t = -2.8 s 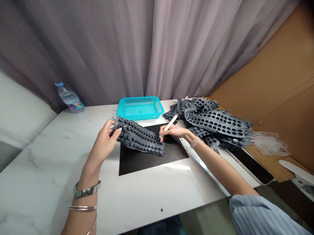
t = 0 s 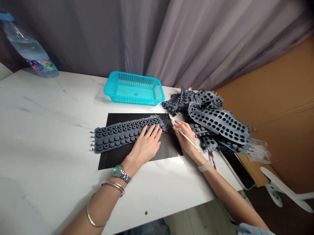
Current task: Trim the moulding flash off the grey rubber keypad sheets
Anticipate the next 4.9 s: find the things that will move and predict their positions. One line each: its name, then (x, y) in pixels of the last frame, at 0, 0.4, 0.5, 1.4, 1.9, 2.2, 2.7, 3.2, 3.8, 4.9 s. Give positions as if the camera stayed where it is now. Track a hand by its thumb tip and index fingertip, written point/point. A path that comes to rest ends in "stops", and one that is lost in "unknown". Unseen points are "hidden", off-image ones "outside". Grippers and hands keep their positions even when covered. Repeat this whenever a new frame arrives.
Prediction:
white pen-shaped trimming tool: (187, 138) (182, 149) (181, 149) (191, 145) (182, 152) (181, 151) (178, 151) (195, 138) (193, 142) (176, 148)
right hand: (176, 128)/(174, 127) (167, 136)/(165, 135) (167, 136)/(165, 135) (177, 134)/(174, 131) (169, 139)/(165, 136) (168, 139)/(165, 136) (168, 138)/(164, 136) (185, 127)/(182, 126) (182, 130)/(180, 130) (164, 136)/(161, 133)

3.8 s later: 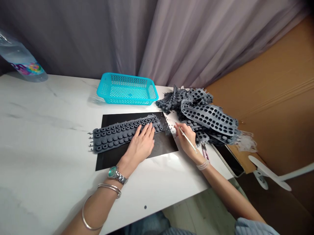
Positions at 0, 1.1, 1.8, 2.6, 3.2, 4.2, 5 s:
white pen-shaped trimming tool: (186, 137) (172, 145) (169, 146) (173, 142) (170, 146) (179, 142) (172, 150)
right hand: (176, 127)/(175, 127) (159, 134)/(157, 131) (160, 133)/(156, 132) (160, 133)/(157, 131) (160, 134)/(156, 133) (169, 132)/(166, 130) (162, 138)/(159, 137)

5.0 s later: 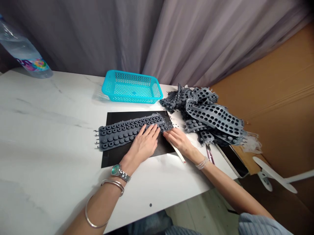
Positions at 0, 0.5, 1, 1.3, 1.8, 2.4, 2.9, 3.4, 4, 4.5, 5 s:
white pen-shaped trimming tool: (176, 149) (175, 149) (193, 137) (184, 142) (174, 145) (170, 146) (187, 138) (177, 150) (173, 150) (196, 138) (194, 137)
left hand: (158, 139)/(161, 128) (158, 139)/(160, 128) (157, 139)/(160, 128) (156, 138)/(157, 127) (156, 139)/(157, 127) (156, 139)/(157, 127) (156, 139)/(157, 127) (156, 140)/(159, 129) (156, 140)/(159, 130) (149, 138)/(153, 127) (147, 136)/(153, 127)
right hand: (166, 137)/(163, 136) (165, 135)/(163, 135) (184, 126)/(182, 126) (173, 131)/(170, 130) (161, 133)/(158, 131) (160, 133)/(157, 133) (175, 128)/(174, 126) (163, 137)/(161, 135) (165, 134)/(161, 133) (184, 128)/(182, 128) (185, 127)/(183, 127)

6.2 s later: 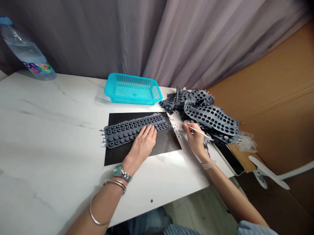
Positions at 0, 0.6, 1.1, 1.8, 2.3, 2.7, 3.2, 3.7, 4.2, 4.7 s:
white pen-shaped trimming tool: (198, 131) (182, 139) (172, 145) (170, 143) (175, 132) (181, 135) (173, 142) (172, 144) (176, 143) (171, 144)
right hand: (186, 125)/(184, 125) (170, 128)/(170, 127) (160, 133)/(157, 133) (160, 133)/(157, 132) (165, 124)/(162, 123) (166, 126)/(165, 124) (161, 133)/(158, 130) (161, 133)/(158, 130) (164, 130)/(162, 128) (160, 133)/(157, 130)

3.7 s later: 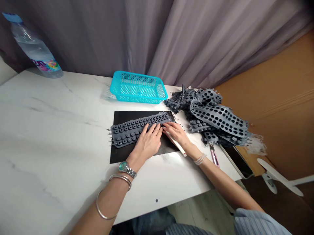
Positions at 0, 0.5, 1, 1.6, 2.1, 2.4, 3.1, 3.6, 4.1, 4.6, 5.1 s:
white pen-shaped trimming tool: (177, 144) (181, 143) (176, 144) (193, 129) (182, 146) (180, 148) (184, 141) (192, 137) (187, 135) (178, 142) (175, 144)
right hand: (165, 132)/(162, 130) (169, 130)/(167, 127) (165, 133)/(162, 129) (182, 122)/(179, 121) (169, 134)/(167, 132) (168, 136)/(166, 134) (178, 128)/(174, 126) (182, 128)/(181, 126) (176, 127)/(174, 125) (165, 132)/(163, 130) (165, 132)/(161, 131)

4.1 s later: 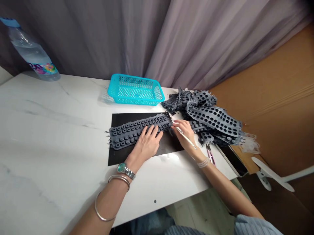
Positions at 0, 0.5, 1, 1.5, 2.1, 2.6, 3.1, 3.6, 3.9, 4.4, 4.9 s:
white pen-shaped trimming tool: (184, 135) (175, 143) (172, 144) (187, 134) (172, 146) (170, 146) (172, 147) (169, 147) (169, 147) (185, 141) (174, 152)
left hand: (158, 140)/(163, 131) (158, 139)/(160, 128) (159, 139)/(160, 128) (157, 139)/(160, 128) (155, 139)/(155, 127) (155, 139)/(155, 128) (155, 139)/(155, 128) (154, 139)/(155, 127) (155, 139)/(155, 127) (154, 139)/(157, 128) (155, 139)/(158, 129)
right hand: (173, 128)/(171, 126) (163, 133)/(160, 131) (162, 133)/(159, 132) (180, 126)/(178, 125) (160, 135)/(158, 133) (160, 135)/(157, 133) (160, 136)/(157, 134) (160, 135)/(157, 135) (160, 134)/(156, 135) (174, 132)/(172, 129) (162, 139)/(159, 137)

